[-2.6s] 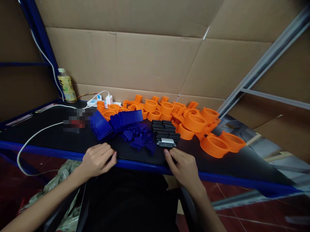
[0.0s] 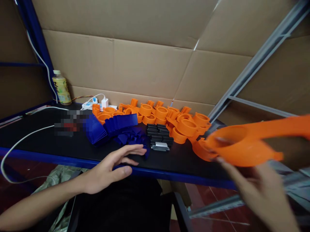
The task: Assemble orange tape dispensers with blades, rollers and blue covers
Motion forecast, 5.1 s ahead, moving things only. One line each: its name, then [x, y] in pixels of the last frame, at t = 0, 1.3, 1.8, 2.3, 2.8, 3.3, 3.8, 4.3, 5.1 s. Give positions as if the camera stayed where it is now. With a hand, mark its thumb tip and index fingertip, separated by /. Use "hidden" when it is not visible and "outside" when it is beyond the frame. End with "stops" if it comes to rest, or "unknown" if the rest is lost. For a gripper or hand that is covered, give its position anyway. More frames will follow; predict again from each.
orange tape dispenser body: [247, 144] [119, 175] [122, 184] [128, 202] [128, 206] [123, 205] [125, 202] [131, 195] [125, 197]
serrated metal blade: hidden hidden hidden hidden [145, 165] [142, 162] [141, 157] [134, 148] [132, 149]
black roller: hidden hidden hidden hidden hidden hidden hidden [163, 147] [128, 154]
left hand: [132, 169]/[142, 147] [129, 145]/[133, 144] [136, 155]/[135, 152] [134, 159]/[137, 162] [136, 165]/[143, 165] [133, 161]/[140, 162] [133, 158]/[140, 159] [130, 152]/[134, 151] [132, 157]/[134, 153]
right hand: [221, 159]/[223, 149] [162, 147]/[162, 147] [147, 151]/[145, 151] [139, 155]/[137, 155] [144, 144]/[141, 145] [164, 138]/[160, 134] [161, 138]/[158, 135] [158, 148]/[154, 142] [143, 161]/[135, 154]

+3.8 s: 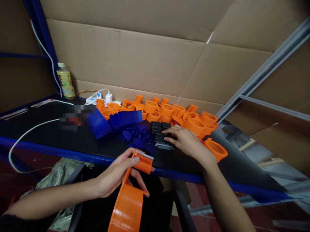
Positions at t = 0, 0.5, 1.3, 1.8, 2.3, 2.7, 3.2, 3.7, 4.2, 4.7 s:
orange tape dispenser body: [129, 198] [136, 193] [130, 194] [119, 186] [120, 187] [124, 181] [120, 179] [119, 187] [122, 193] [135, 179]
serrated metal blade: [145, 155] [139, 145] [136, 146] [127, 138] [130, 140] [124, 136] [119, 133] [126, 139] [128, 143] hidden
black roller: hidden [169, 145] [133, 151] [127, 143] [130, 145] [124, 141] [119, 137] [126, 143] [127, 149] [130, 145]
small blue end cap: hidden hidden hidden hidden hidden [144, 129] [133, 140] [137, 146] [136, 155] [140, 145]
left hand: [138, 156]/[144, 156] [135, 149]/[139, 148] [137, 154]/[138, 150] [127, 142]/[129, 144] [127, 141]/[130, 145] [130, 143]/[131, 139] [125, 139]/[126, 133] [132, 146]/[132, 142] [133, 154]/[132, 149] [128, 156]/[136, 137]
right hand: [166, 136]/[162, 133] [164, 147]/[160, 140] [148, 159]/[140, 152] [148, 134]/[143, 128] [143, 130]/[140, 128] [145, 127]/[145, 129] [137, 148]/[134, 138] [141, 154]/[135, 138] [144, 162]/[136, 146] [158, 173]/[150, 160]

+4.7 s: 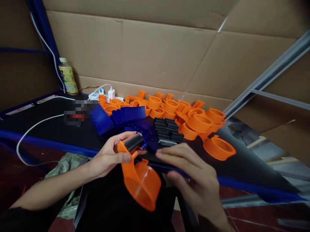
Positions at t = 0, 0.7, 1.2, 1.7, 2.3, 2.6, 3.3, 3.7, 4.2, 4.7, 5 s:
orange tape dispenser body: [139, 177] [125, 162] [136, 168] [145, 154] [150, 161] [147, 169] [152, 183] [150, 177] stops
serrated metal blade: hidden hidden hidden hidden hidden [117, 137] [120, 151] [120, 145] [122, 145] [122, 145] [122, 147]
small blue end cap: [143, 142] [133, 137] [127, 135] [119, 132] [127, 143] [121, 148] [128, 166] [128, 155] [129, 156] [130, 155] [131, 159]
translucent blue cover: hidden [133, 113] [133, 113] [141, 112] [145, 140] [145, 147] [150, 149] [148, 154] stops
left hand: [131, 153]/[140, 134] [117, 128]/[134, 129] [127, 131]/[139, 125] [125, 133]/[128, 130] [135, 146]/[130, 135] [132, 149]/[129, 136] [140, 171]/[133, 141] [139, 160]/[130, 139] [141, 163]/[130, 141] [142, 159]/[131, 141] [143, 166]/[132, 141]
right hand: [163, 171]/[154, 157] [145, 132]/[145, 146] [134, 109]/[132, 107] [155, 115]/[152, 113] [158, 148]/[157, 153] [148, 164]/[145, 151] [153, 153]/[146, 143] [148, 162]/[144, 146] stops

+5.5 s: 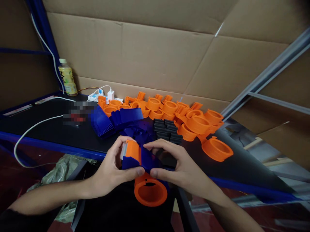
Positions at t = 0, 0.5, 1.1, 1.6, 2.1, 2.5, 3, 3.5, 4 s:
orange tape dispenser body: [148, 184] [138, 171] [155, 181] [188, 172] [259, 153] stops
serrated metal blade: [124, 150] [127, 164] [127, 150] hidden hidden hidden hidden hidden hidden
small blue end cap: [130, 163] [132, 185] [134, 160] hidden hidden hidden hidden hidden hidden
translucent blue cover: [151, 161] [155, 177] [157, 162] [189, 154] [251, 139] stops
orange tape dispenser body: [213, 116] [213, 116] [213, 116] [213, 116] [213, 116] [217, 115] [225, 101] [134, 167] [125, 176]
left hand: [144, 167]/[135, 143] [144, 193]/[144, 151] [144, 166]/[141, 141] [142, 163]/[150, 167] [148, 170]/[154, 177] [149, 173]/[153, 179] [148, 173]/[154, 178] [124, 141]/[131, 128] [132, 139]/[136, 137]
right hand: [148, 169]/[144, 148] [149, 163]/[152, 157] [166, 177]/[159, 157] unknown

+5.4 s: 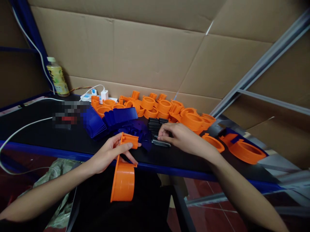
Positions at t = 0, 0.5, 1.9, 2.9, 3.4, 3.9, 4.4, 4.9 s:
orange tape dispenser body: [124, 175] [123, 176] [121, 177] [127, 175] [127, 173] [115, 174] stops
serrated metal blade: [156, 137] [158, 135] [130, 136] [129, 134] [127, 133] [121, 130] [121, 130] [123, 131]
black roller: hidden hidden hidden [134, 139] [126, 138] [122, 135] [122, 134] [124, 136]
left hand: [133, 143]/[136, 140] [133, 143]/[137, 140] [132, 140]/[136, 142] [134, 141]/[136, 139] [129, 139]/[130, 137] [121, 134]/[131, 143] [120, 131]/[131, 141] [124, 134]/[129, 137]
right hand: [158, 137]/[161, 138] [158, 136]/[162, 137] [157, 129]/[154, 126] [143, 142]/[137, 138] [140, 148]/[129, 142] [145, 150]/[136, 144] [149, 156]/[142, 149] [151, 155]/[138, 150]

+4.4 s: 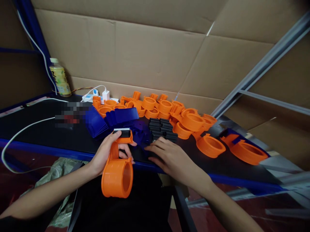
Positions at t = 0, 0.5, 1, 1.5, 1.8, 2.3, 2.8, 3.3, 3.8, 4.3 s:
orange tape dispenser body: [117, 171] [117, 173] [118, 173] [118, 174] [115, 177] [118, 179] [118, 182] [133, 170] [134, 160] [126, 170]
serrated metal blade: [122, 130] [124, 131] [124, 131] [124, 131] [125, 133] [125, 135] [127, 136] [125, 134] [123, 131] [121, 128]
black roller: [124, 134] [126, 136] [126, 136] [126, 136] [127, 138] [125, 140] [126, 141] [126, 135] hidden hidden
small blue end cap: [147, 151] [147, 151] [143, 146] [134, 138] [135, 141] [134, 144] [134, 146] [122, 139] [107, 130] [114, 135]
left hand: [121, 131]/[132, 141] [126, 134]/[130, 137] [124, 133]/[127, 136] [125, 134]/[125, 138] [126, 136]/[126, 139] [130, 146]/[128, 141] [132, 147]/[131, 141] [126, 144]/[130, 132] [108, 125]/[127, 123] [116, 136]/[132, 135]
right hand: [150, 156]/[144, 149] [152, 155]/[140, 149] [143, 153]/[140, 141] [131, 147]/[134, 132] [133, 151]/[134, 136] [133, 153]/[134, 138] [134, 154]/[136, 139] [140, 179]/[137, 152] [137, 149]/[133, 146] [132, 114]/[127, 108]

